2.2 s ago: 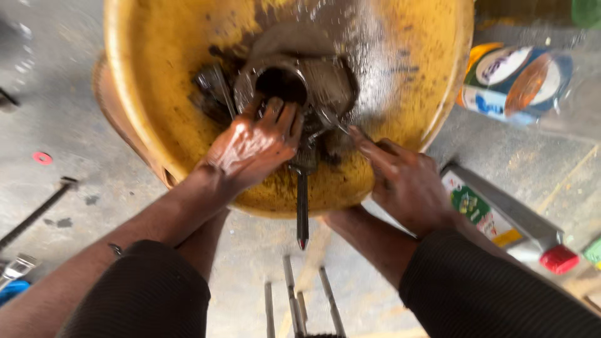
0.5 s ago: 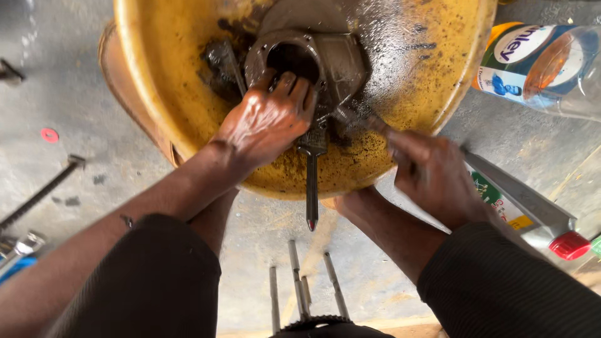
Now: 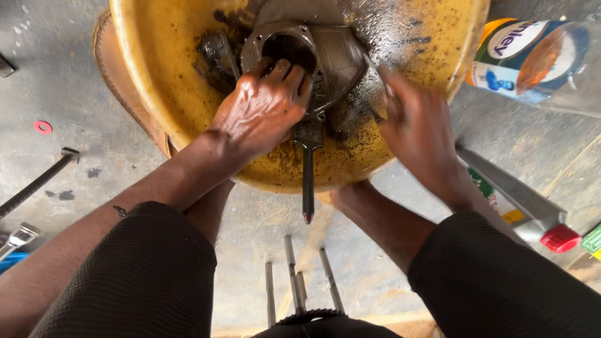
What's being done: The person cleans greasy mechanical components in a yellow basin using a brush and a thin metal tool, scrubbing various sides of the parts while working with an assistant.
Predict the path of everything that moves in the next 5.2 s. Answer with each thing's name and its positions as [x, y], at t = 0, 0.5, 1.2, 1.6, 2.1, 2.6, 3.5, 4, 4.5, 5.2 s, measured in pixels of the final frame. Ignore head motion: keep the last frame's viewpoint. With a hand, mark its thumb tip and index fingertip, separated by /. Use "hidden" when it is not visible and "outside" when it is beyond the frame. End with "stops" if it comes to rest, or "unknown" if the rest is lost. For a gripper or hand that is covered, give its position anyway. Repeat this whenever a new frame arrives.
greasy metal housing: [302, 64] [312, 59] [306, 5] [290, 19] [292, 35] [299, 38] [319, 47] [323, 43] [316, 40] [307, 43]
thin scrubbing toothbrush: [377, 71] [381, 98] [355, 94] [360, 85] [365, 70] [374, 104] [341, 97] [327, 110] [364, 64] [330, 85]
left hand: [278, 112]/[294, 86] [281, 100]/[293, 49] [296, 69]/[283, 4] [281, 102]/[292, 56] [270, 64]/[243, 8] [244, 90]/[247, 18] [265, 102]/[276, 43] [260, 110]/[271, 30] [264, 91]/[269, 15] [250, 101]/[259, 15]
right hand: [391, 117]/[380, 75] [396, 124]/[385, 98] [384, 132]/[355, 103] [388, 125]/[368, 88] [389, 122]/[370, 82] [383, 139]/[365, 108] [369, 136]/[369, 126] [373, 124]/[372, 103] [376, 117]/[363, 100] [363, 113]/[353, 94]

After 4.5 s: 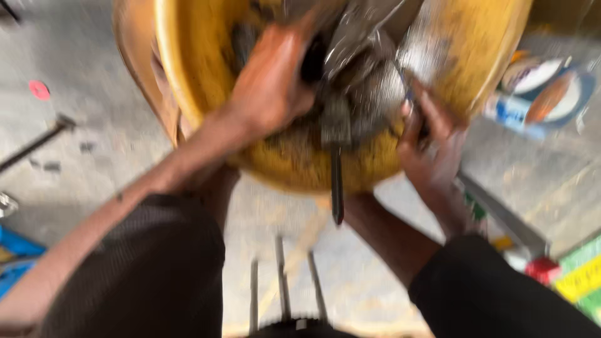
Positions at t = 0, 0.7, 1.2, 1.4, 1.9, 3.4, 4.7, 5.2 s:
greasy metal housing: [362, 39] [355, 40] [350, 38] [349, 37] [353, 41] [349, 43] [351, 48] [363, 59]
thin scrubbing toothbrush: [400, 71] [360, 87] [385, 63] [382, 75] [365, 95] [379, 82] [426, 59] [428, 41]
left hand: [298, 81]/[321, 6] [284, 89]/[315, 4] [275, 91]/[310, 12] [283, 92]/[314, 7] [294, 76]/[300, 29] [272, 97]/[306, 23] [289, 108]/[313, 32] [286, 106]/[318, 50]
right hand: [401, 125]/[393, 107] [388, 119]/[382, 99] [396, 116]/[418, 92] [388, 132]/[398, 106] [382, 135]/[399, 110] [389, 137]/[387, 108] [443, 100]/[438, 56] [422, 106]/[411, 66]

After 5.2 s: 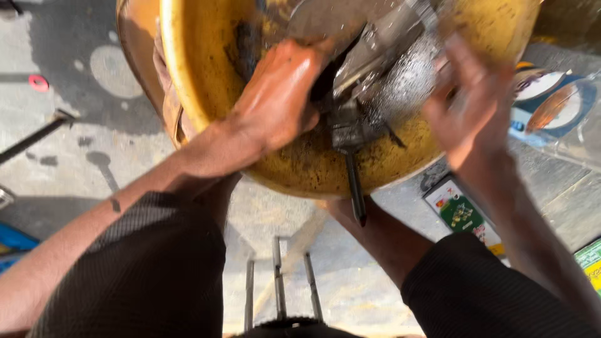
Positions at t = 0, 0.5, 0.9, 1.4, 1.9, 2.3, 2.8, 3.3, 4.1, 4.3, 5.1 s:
greasy metal housing: [374, 54] [373, 60] [382, 50] [379, 69] [385, 58] [380, 53] [382, 47] [382, 58] [373, 45] [373, 46] [373, 51]
thin scrubbing toothbrush: [439, 38] [410, 69] [400, 54] [445, 65] [412, 66] [428, 72] [412, 74] [442, 71] [448, 54] [438, 57] [416, 75]
left hand: [293, 100]/[329, 43] [297, 92]/[347, 36] [296, 84]/[356, 26] [303, 95]/[345, 52] [309, 97]/[331, 50] [317, 98]/[339, 40] [307, 97]/[326, 32] [311, 104]/[328, 40] [321, 94]/[320, 31] [310, 97]/[313, 44] [305, 96]/[324, 37]
right hand: [430, 103]/[421, 63] [424, 119]/[413, 84] [426, 99]/[420, 46] [458, 103]/[453, 69] [432, 106]/[435, 72] [435, 109]/[437, 87] [438, 97]/[441, 82] [449, 95]/[453, 72] [440, 96]/[466, 70] [428, 90]/[459, 56] [434, 112]/[419, 84]

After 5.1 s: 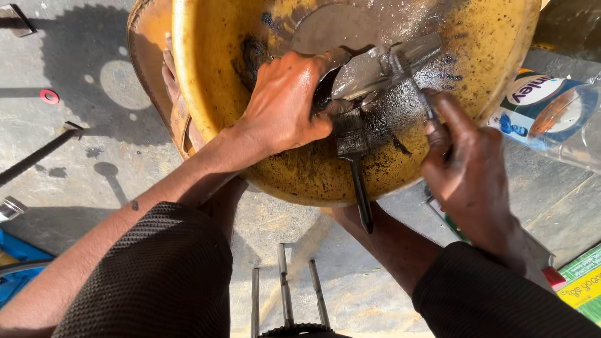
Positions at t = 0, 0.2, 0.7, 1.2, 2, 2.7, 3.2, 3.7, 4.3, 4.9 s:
greasy metal housing: [377, 69] [382, 66] [370, 51] [359, 39] [360, 41] [362, 45] [358, 39] [353, 50] [343, 45] [342, 44]
thin scrubbing toothbrush: [419, 92] [414, 78] [413, 109] [427, 93] [436, 71] [384, 64] [338, 99] [342, 87] [347, 109] [390, 108]
left hand: [313, 111]/[332, 56] [314, 114]/[323, 59] [312, 102]/[310, 44] [325, 95]/[310, 25] [312, 100]/[298, 32] [309, 100]/[306, 33] [293, 99]/[299, 35] [301, 122]/[315, 39] [277, 110]/[285, 31] [272, 93]/[270, 14]
right hand: [437, 126]/[423, 100] [432, 117]/[420, 97] [430, 140]/[422, 120] [437, 124]/[430, 85] [436, 127]/[426, 96] [401, 110]/[403, 88] [375, 136]/[366, 121] [375, 135]/[362, 110] [378, 150]/[362, 124] [409, 158]/[408, 127]

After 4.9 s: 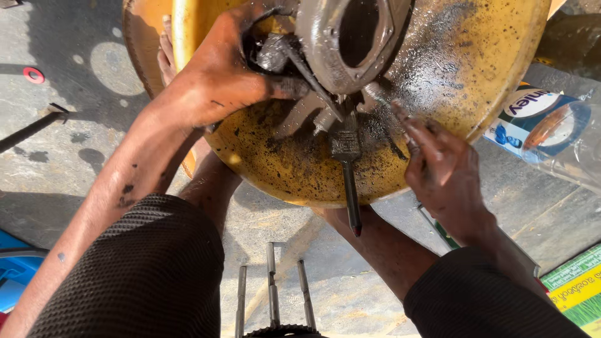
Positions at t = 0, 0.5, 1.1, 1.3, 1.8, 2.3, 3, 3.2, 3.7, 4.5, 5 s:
greasy metal housing: [349, 38] [318, 59] [339, 52] [339, 46] [341, 42] [342, 65] [335, 72] [335, 70] [333, 55] [341, 61] [344, 58]
thin scrubbing toothbrush: [393, 107] [388, 107] [354, 75] [349, 106] [358, 84] [360, 60] [359, 63] [348, 126] [397, 119] [385, 133] [344, 105]
left hand: [274, 85]/[276, 0] [274, 29]/[253, 3] [289, 29]/outside [285, 25]/outside [283, 34]/outside [286, 61]/[274, 7] [290, 63]/[271, 15] [283, 49]/[261, 17] [263, 19]/[247, 22] [313, 36]/[301, 6] [324, 22]/outside
right hand: [408, 159]/[410, 127] [405, 143]/[405, 115] [370, 112]/[360, 77] [372, 125]/[360, 88] [384, 119]/[366, 98] [387, 119]/[375, 83] [383, 113]/[371, 98] [379, 151]/[357, 123] [417, 157]/[404, 129] [422, 163]/[406, 140] [395, 122]/[371, 105]

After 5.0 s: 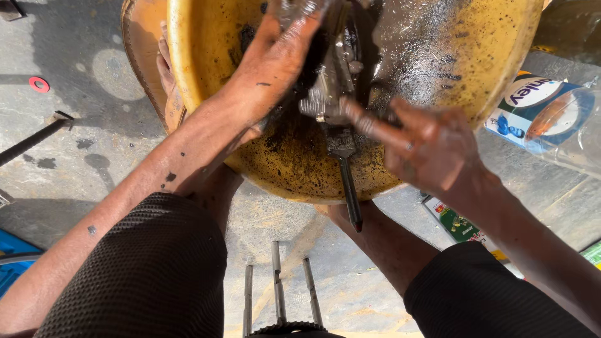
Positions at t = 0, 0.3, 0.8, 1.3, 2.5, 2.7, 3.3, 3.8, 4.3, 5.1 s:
greasy metal housing: [338, 64] [332, 70] [330, 68] [327, 71] [317, 70] [321, 71] [322, 73] [320, 77] [318, 70] [329, 63]
thin scrubbing toothbrush: [340, 110] [355, 82] [347, 96] [358, 122] [328, 72] [345, 111] [355, 36] [332, 57] [317, 64] [391, 77]
left hand: [315, 30]/outside [307, 33]/outside [283, 47]/[283, 29] [278, 46]/[277, 22] [268, 47]/[271, 25] [266, 52]/[270, 30] [259, 56]/[279, 37] [249, 57]/[270, 32] [267, 43]/[248, 37] [295, 79]/[282, 41]
right hand: [391, 124]/[367, 108] [399, 118]/[391, 106] [372, 131]/[366, 104] [383, 141]/[371, 118] [351, 118]/[340, 75] [368, 141]/[352, 102] [376, 80]/[360, 45] [367, 88]/[343, 53] [361, 94]/[333, 59] [411, 118]/[405, 88]

